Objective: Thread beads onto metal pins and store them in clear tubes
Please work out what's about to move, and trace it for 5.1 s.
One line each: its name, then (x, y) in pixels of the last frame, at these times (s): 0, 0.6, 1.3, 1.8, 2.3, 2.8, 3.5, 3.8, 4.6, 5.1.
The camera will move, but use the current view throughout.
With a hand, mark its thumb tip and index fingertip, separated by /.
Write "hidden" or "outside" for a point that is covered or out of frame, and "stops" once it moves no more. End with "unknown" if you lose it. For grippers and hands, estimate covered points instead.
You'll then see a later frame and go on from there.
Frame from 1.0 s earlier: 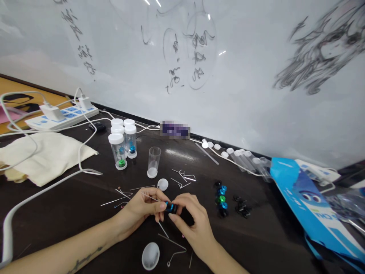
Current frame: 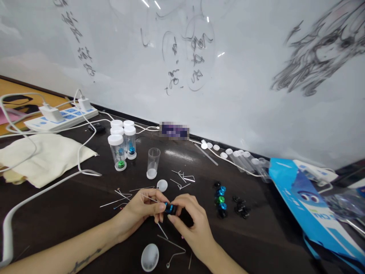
metal pin with blue and black beads: (169, 208) (169, 208) (169, 208) (170, 207) (170, 208) (171, 208) (170, 207) (170, 207) (171, 212) (159, 220)
left hand: (169, 206)/(169, 206) (168, 206)/(168, 206) (169, 206)/(168, 206) (169, 208)/(168, 207) (169, 208)/(168, 207) (170, 208)/(169, 207) (169, 209)/(169, 205) (169, 209)/(169, 205) (171, 210)/(172, 207) (171, 205)/(171, 220)
right hand: (171, 215)/(171, 208) (171, 216)/(171, 208) (171, 215)/(172, 209) (172, 213)/(172, 213) (171, 215)/(171, 209) (171, 214)/(171, 208) (173, 212)/(173, 212) (172, 214)/(172, 210) (169, 216)/(172, 223) (186, 201)/(179, 194)

